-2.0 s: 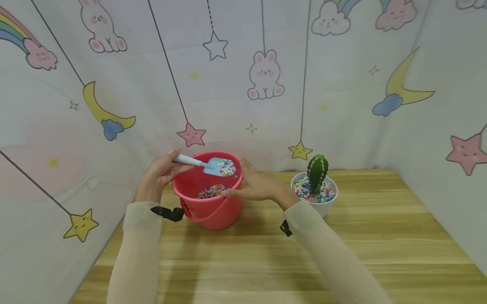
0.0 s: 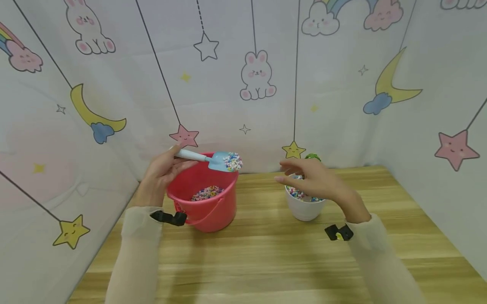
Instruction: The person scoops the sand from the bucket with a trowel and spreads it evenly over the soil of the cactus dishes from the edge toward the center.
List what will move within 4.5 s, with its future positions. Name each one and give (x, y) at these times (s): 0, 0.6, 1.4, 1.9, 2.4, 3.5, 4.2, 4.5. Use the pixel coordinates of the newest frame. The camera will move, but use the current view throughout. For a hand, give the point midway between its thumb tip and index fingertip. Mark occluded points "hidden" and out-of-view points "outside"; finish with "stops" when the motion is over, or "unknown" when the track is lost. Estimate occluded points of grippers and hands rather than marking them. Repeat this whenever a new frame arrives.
light blue trowel: (212, 160) (232, 161) (263, 162) (267, 164) stops
left hand: (181, 145) (203, 145) (235, 145) (240, 147) (243, 147) stops
right hand: (274, 171) (319, 164) (328, 174) (315, 183) (313, 186) (302, 188) stops

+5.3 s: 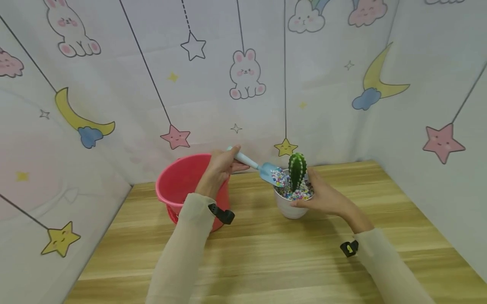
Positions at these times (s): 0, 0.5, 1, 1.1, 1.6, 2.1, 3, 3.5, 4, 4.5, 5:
light blue trowel: (259, 167) (259, 168) (261, 169) (261, 169) (259, 169) (256, 169) (253, 163) (257, 160) (252, 156) (222, 145) (197, 150)
left hand: (236, 150) (238, 150) (239, 150) (239, 151) (238, 151) (235, 151) (236, 144) (243, 143) (236, 137) (198, 122) (178, 129)

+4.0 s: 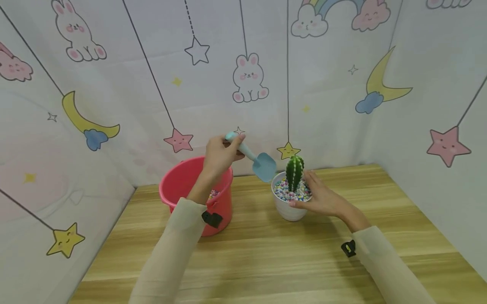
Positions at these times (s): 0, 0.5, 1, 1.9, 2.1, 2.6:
light blue trowel: (255, 159) (225, 148) (201, 153) (202, 174) (199, 180) (198, 182)
left hand: (239, 140) (202, 125) (181, 132) (193, 151) (194, 157) (193, 160)

